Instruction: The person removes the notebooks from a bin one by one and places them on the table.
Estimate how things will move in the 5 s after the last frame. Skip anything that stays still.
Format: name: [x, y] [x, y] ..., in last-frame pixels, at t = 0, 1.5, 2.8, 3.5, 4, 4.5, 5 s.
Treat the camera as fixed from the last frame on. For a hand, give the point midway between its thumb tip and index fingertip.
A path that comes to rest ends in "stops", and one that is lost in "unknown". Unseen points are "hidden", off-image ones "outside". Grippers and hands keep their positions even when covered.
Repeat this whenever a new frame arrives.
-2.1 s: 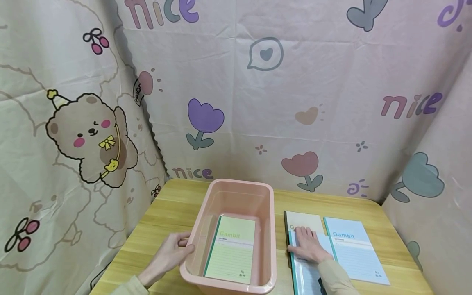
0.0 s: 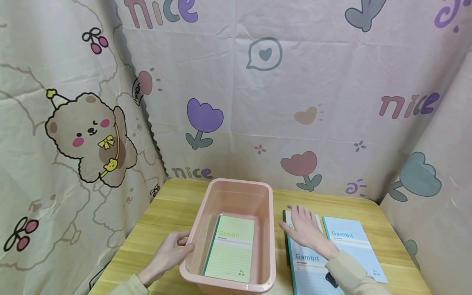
right hand: [280, 216] [216, 208] [216, 229] [215, 229] [216, 228] [216, 229] [215, 223]

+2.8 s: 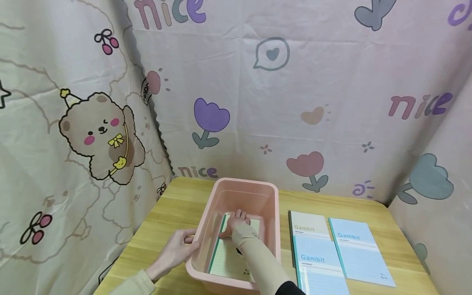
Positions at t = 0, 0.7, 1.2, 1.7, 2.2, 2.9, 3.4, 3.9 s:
light green notebook: [235, 247] [235, 247] [236, 246] [235, 243] [240, 241] [242, 230] [243, 219] [255, 199]
right hand: [221, 228] [220, 228] [221, 227] [221, 228] [220, 222] [218, 209] [216, 197] [227, 174]

